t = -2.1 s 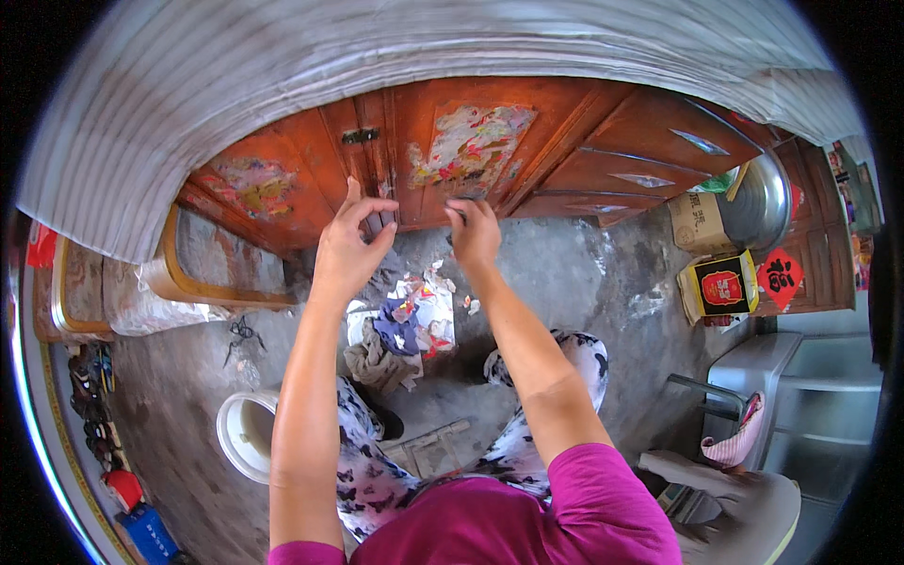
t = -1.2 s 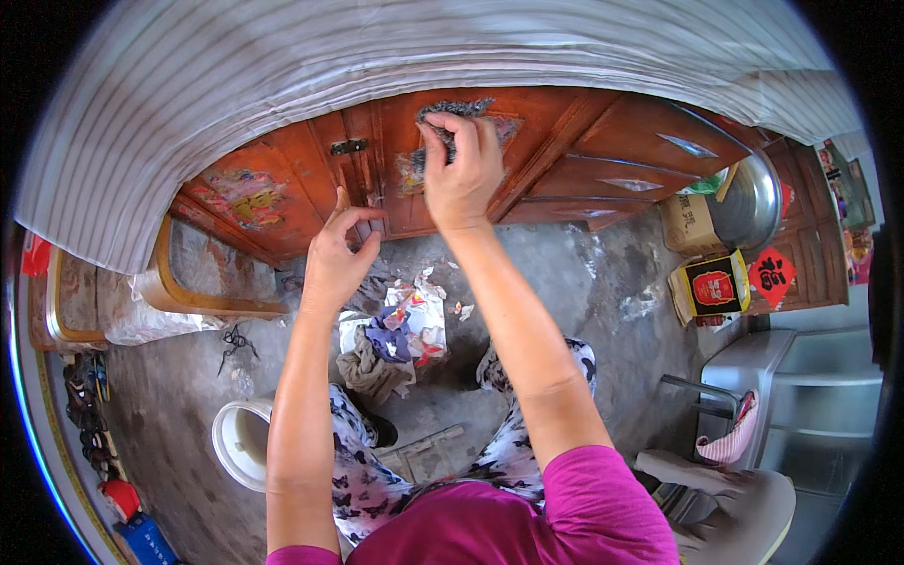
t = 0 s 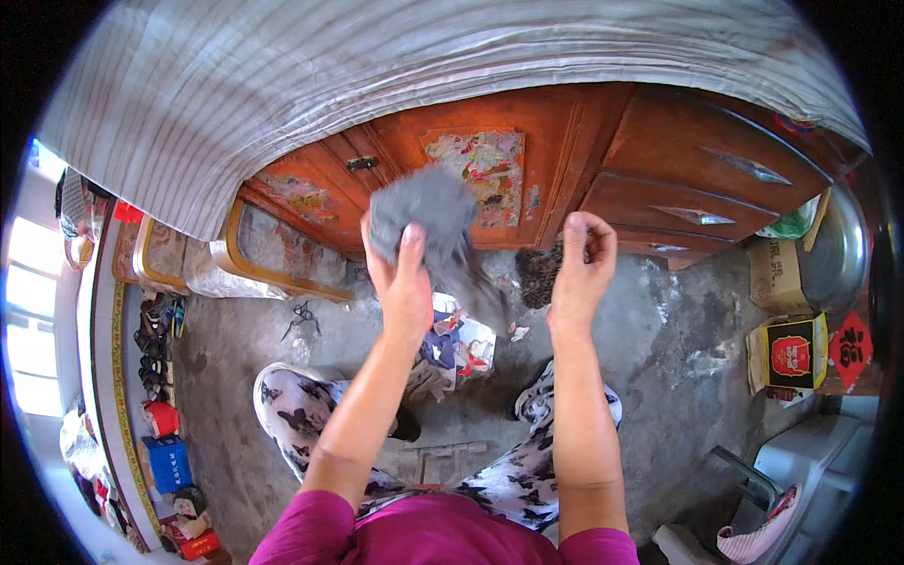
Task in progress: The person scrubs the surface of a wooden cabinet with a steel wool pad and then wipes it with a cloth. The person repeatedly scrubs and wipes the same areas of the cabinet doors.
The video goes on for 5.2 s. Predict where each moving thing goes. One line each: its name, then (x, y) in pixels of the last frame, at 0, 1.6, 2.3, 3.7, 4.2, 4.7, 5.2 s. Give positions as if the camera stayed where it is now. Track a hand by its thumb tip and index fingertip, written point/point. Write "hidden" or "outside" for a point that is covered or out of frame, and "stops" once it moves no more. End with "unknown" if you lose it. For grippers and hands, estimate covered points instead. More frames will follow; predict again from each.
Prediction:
steel wool pad: (541, 274) (588, 275) (594, 261) (656, 104) (776, 171) (743, 151) (705, 148)
gray cleaning cloth: (431, 226) (504, 138) (549, 126) (408, 155) (418, 152) (418, 153) (409, 158)
left hand: (422, 229)/(397, 199) (530, 152)/(575, 134) (580, 142)/(618, 122) (382, 153)/(410, 112) (390, 147)/(418, 110) (389, 148)/(415, 114) (371, 154)/(398, 121)
right hand: (560, 219)/(568, 219) (647, 245)/(638, 243) (637, 249)/(645, 250) (654, 104)/(655, 91) (777, 144)/(779, 142) (753, 127)/(758, 125) (724, 120)/(728, 114)

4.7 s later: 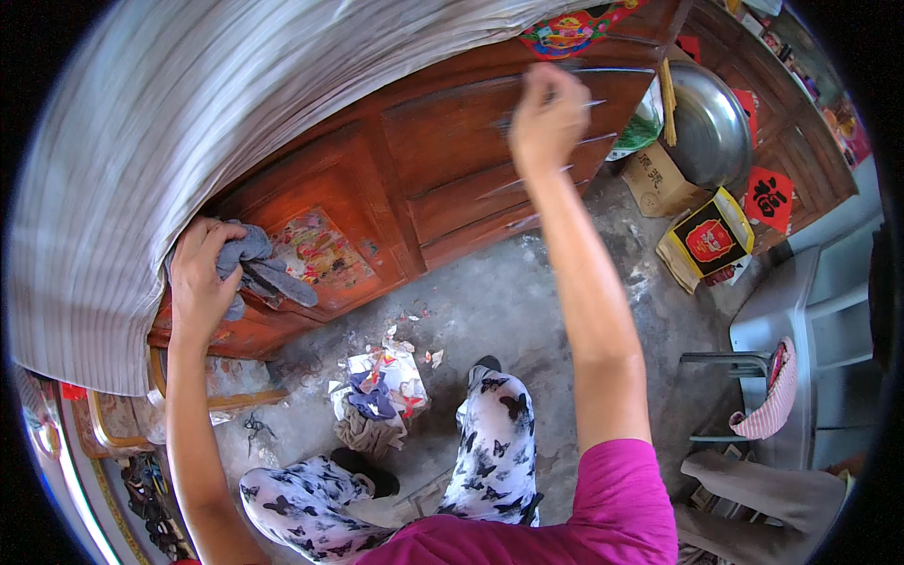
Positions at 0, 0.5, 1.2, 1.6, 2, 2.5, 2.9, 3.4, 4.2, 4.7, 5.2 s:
steel wool pad: (531, 102) (489, 122) (601, 93) (629, 105) (629, 105) (633, 106) (607, 93) (519, 98) (544, 116) (520, 119) (533, 116)
right hand: (530, 74)/(536, 69) (497, 86)/(499, 78) (605, 72)/(607, 70) (647, 74)/(649, 74) (646, 62)/(648, 70) (653, 72)/(663, 79) (600, 69)/(605, 70) (504, 81)/(513, 79) (547, 83)/(554, 78) (524, 72)/(535, 70) (542, 72)/(550, 71)

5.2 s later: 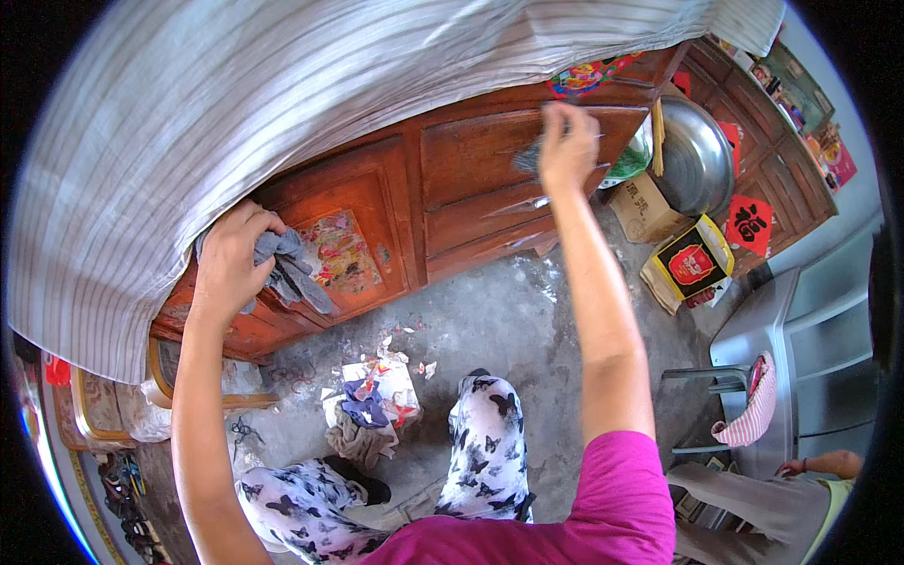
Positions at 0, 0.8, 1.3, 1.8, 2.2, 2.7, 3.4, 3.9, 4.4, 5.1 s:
steel wool pad: (538, 147) (552, 144) (445, 142) (456, 156) (383, 229) (347, 257) (324, 340) (264, 361) (251, 371) (262, 375)
gray cleaning cloth: (284, 261) (288, 258) (283, 262) (280, 263) (278, 263) (369, 302) (336, 284) (514, 214) (443, 148) (652, 117)
left hand: (264, 256)/(273, 230) (264, 256)/(275, 228) (266, 256)/(276, 230) (261, 257)/(271, 234) (251, 248)/(258, 220) (292, 262)/(295, 264) (285, 278)/(302, 264) (238, 342)/(270, 351) (226, 351)/(255, 361) (240, 357)/(265, 366)
right hand: (548, 109)/(555, 108) (568, 106)/(575, 107) (436, 131)/(443, 128) (462, 122)/(469, 120) (397, 197)/(399, 200) (347, 279)/(350, 276) (328, 298)/(338, 272) (542, 198)/(549, 192) (410, 166)/(431, 152) (637, 108)/(653, 115)

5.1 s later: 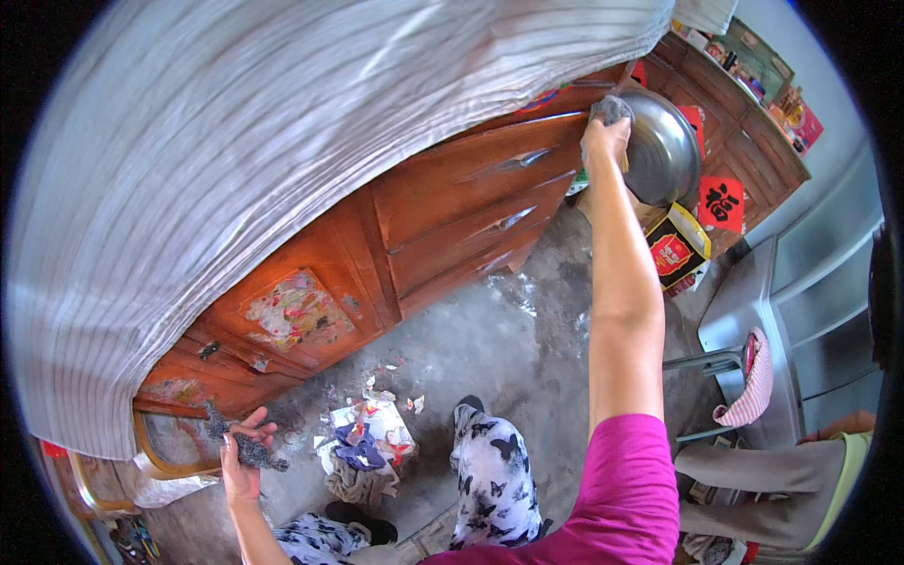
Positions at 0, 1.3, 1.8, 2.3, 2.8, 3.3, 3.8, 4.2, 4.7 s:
steel wool pad: (247, 446) (260, 443) (255, 425) (195, 389) (246, 425) (244, 423) (198, 474) (210, 422) (180, 379)
gray cleaning cloth: (610, 116) (581, 115) (364, 216) (409, 260) (385, 290) (375, 271) (343, 343) (304, 369) (300, 369)
left hand: (220, 432)/(248, 436) (248, 430)/(274, 435) (242, 410)/(271, 411) (166, 386)/(179, 340) (206, 407)/(235, 392) (222, 413)/(229, 389) (207, 479)/(197, 470) (218, 425)/(206, 421) (190, 385)/(179, 383)
right hand: (595, 109)/(611, 113) (560, 117)/(578, 119) (339, 223)/(349, 184) (400, 271)/(412, 238) (381, 300)/(398, 274) (351, 291)/(362, 263) (335, 329)/(336, 308) (296, 348)/(296, 327) (290, 356)/(291, 336)

